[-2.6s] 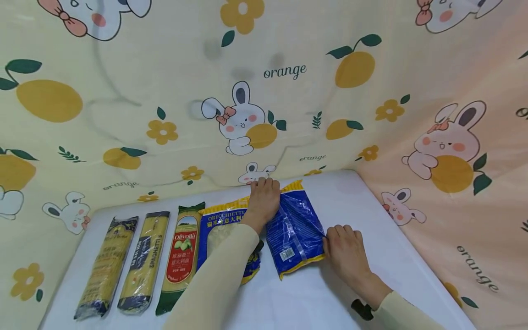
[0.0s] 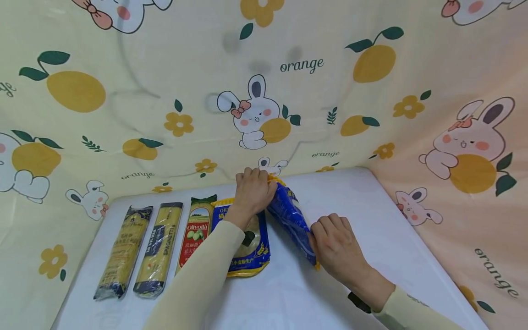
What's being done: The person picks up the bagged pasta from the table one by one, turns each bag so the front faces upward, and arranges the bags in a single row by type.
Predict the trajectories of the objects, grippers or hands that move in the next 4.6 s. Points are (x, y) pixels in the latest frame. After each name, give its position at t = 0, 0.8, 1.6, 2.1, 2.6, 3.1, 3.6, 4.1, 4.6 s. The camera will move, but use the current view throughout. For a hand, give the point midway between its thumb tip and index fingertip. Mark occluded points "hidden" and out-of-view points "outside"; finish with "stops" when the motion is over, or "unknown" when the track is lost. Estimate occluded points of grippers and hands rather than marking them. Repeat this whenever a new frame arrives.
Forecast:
blue and yellow orecchiette pasta bag: (292, 220) (286, 221) (282, 226) (281, 229) (283, 233) (284, 234) (283, 235) (283, 234) (293, 224)
left hand: (274, 181) (274, 185) (274, 193) (271, 193) (268, 196) (268, 196) (268, 197) (270, 196) (275, 188)
right hand: (318, 233) (301, 244) (285, 253) (283, 260) (310, 239) (312, 248) (308, 247) (308, 243) (326, 230)

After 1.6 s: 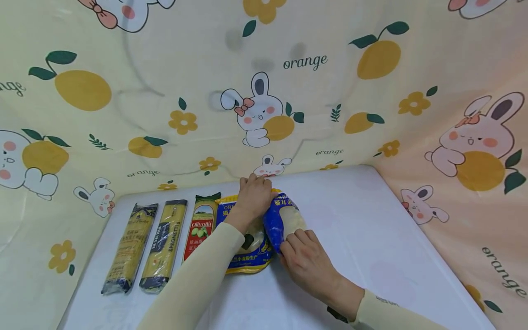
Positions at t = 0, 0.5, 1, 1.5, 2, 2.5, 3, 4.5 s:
blue and yellow orecchiette pasta bag: (285, 224) (285, 226) (287, 231) (287, 232) (286, 233) (286, 232) (296, 222) (293, 221)
left hand: (277, 191) (274, 191) (271, 194) (271, 194) (272, 195) (273, 194) (278, 186) (303, 231)
right hand: (289, 251) (286, 258) (314, 237) (316, 246) (311, 245) (312, 241) (330, 228) (309, 226)

